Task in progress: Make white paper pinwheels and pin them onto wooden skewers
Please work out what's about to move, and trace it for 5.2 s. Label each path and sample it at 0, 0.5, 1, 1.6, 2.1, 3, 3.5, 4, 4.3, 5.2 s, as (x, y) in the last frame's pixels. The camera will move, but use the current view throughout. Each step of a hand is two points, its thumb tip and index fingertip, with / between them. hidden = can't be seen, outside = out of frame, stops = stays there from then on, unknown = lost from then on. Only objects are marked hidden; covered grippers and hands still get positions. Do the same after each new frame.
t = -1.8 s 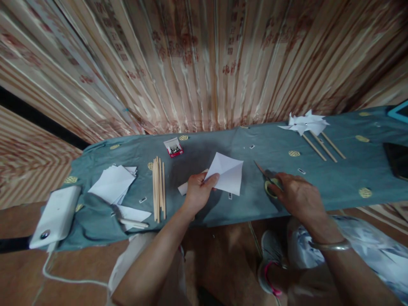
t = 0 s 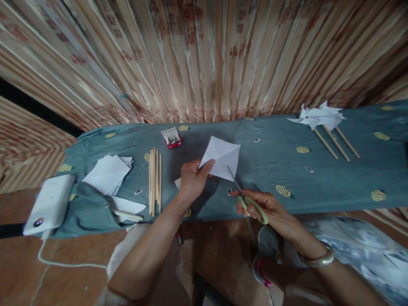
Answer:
creased white paper square: (222, 158) (222, 158) (222, 158) (221, 159) (223, 161) (225, 163) (225, 164) (225, 164) (217, 156) (236, 182)
green-handled scissors: (244, 197) (243, 197) (242, 198) (242, 197) (241, 197) (241, 196) (241, 197) (242, 197) (246, 198) (266, 169)
left hand: (214, 161)/(213, 170) (214, 161)/(214, 170) (214, 161)/(214, 169) (214, 162)/(213, 170) (215, 164)/(214, 173) (217, 166)/(214, 177) (218, 166)/(215, 177) (217, 166)/(215, 177) (213, 159)/(210, 167) (233, 180)/(225, 189)
right hand: (245, 206)/(229, 197) (242, 207)/(230, 197) (240, 207)/(230, 198) (239, 207)/(231, 198) (239, 208)/(231, 199) (238, 207)/(231, 199) (239, 207)/(231, 199) (238, 207)/(230, 201) (246, 211)/(237, 204) (251, 179)/(253, 171)

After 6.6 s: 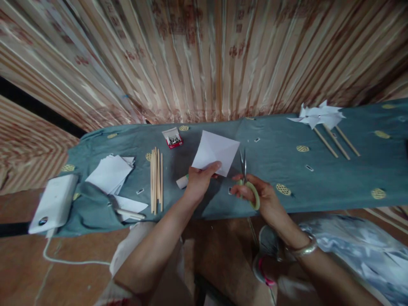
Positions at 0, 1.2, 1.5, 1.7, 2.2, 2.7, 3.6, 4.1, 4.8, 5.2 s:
creased white paper square: (216, 153) (218, 155) (218, 155) (218, 155) (218, 156) (218, 155) (220, 158) (220, 158) (223, 160) (223, 160)
green-handled scissors: (246, 180) (237, 196) stops
left hand: (222, 163)/(218, 164) (223, 165)/(221, 167) (223, 164)/(221, 168) (223, 165)/(221, 169) (222, 169)/(220, 173) (223, 169)/(220, 173) (226, 171)/(221, 175) (225, 172)/(220, 176) (226, 174)/(221, 178) (227, 175)/(221, 179)
right hand: (237, 188)/(234, 182) (231, 208)/(227, 202) stops

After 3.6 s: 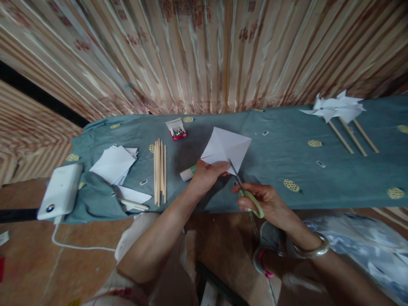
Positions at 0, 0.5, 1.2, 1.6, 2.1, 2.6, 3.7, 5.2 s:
creased white paper square: (226, 150) (226, 150) (229, 152) (229, 152) (229, 153) (229, 153) (224, 150) (258, 169)
green-handled scissors: (243, 189) (243, 188) (243, 188) (243, 188) (243, 187) (243, 188) (238, 193) (294, 149)
left hand: (233, 164)/(227, 168) (231, 165)/(225, 169) (232, 167)/(227, 171) (233, 168)/(227, 172) (233, 168)/(228, 172) (234, 168)/(228, 172) (226, 153)/(222, 153) (246, 179)/(240, 186)
right hand: (236, 202)/(234, 195) (235, 203)/(234, 195) (236, 200)/(235, 194) (236, 200)/(234, 194) (235, 200)/(234, 194) (235, 200)/(234, 194) (232, 208)/(231, 199) (269, 161)/(277, 153)

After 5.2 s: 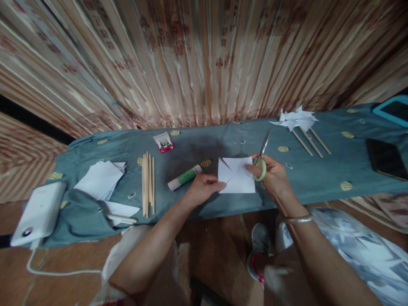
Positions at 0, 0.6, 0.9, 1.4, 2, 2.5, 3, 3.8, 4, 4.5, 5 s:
creased white paper square: (236, 175) (237, 160) (223, 162) (199, 152) (200, 152) (202, 152) (202, 153) (202, 153) (202, 153) (204, 155) (206, 156)
green-handled scissors: (261, 156) (266, 153) (251, 153) (231, 172) (221, 187) stops
left hand: (227, 185)/(223, 191) (220, 170)/(219, 171) (223, 167)/(222, 170) (194, 150)/(197, 153) (193, 151)/(199, 153) (193, 154)/(200, 154) (195, 152)/(199, 155) (194, 153)/(200, 154) (194, 154)/(200, 154) (197, 155)/(202, 157) (198, 156)/(204, 159)
right hand: (243, 167)/(250, 160) (248, 157)/(254, 155) (234, 158)/(240, 157) (228, 173)/(221, 174) (216, 197)/(214, 196) (215, 197)/(214, 196) (215, 199)/(214, 196) stops

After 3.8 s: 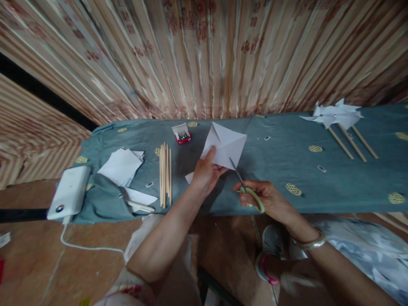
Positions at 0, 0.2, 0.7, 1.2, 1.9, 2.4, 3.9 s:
creased white paper square: (224, 146) (224, 146) (227, 148) (228, 150) (230, 151) stops
left hand: (216, 146)/(221, 147) (215, 146)/(222, 147) (219, 147)/(224, 150) (220, 149)/(226, 152) (223, 149)/(229, 152) stops

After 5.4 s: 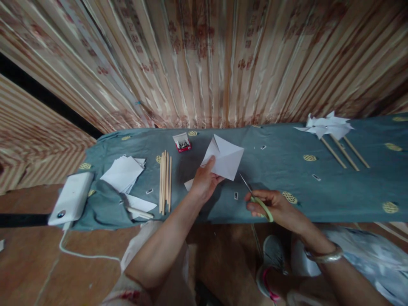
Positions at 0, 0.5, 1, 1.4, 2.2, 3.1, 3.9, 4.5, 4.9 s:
creased white paper square: (223, 157) (239, 174) (243, 185) (242, 178) (232, 163) (219, 150) (226, 155) stops
green-handled scissors: (254, 196) (286, 172) (274, 173) (268, 175) (257, 168) (244, 195) stops
left hand: (216, 156)/(219, 156) (231, 170)/(233, 171) (240, 178)/(238, 183) (229, 165)/(239, 174) (238, 174)/(235, 171) (225, 160)/(222, 165) (231, 166)/(226, 173) stops
right hand: (245, 210)/(247, 206) (270, 176)/(272, 174) (258, 185)/(261, 176) (252, 185)/(257, 177) (238, 178)/(244, 172) (237, 205)/(233, 201) (237, 203)/(231, 198) (239, 202)/(232, 198) (240, 201)/(233, 200)

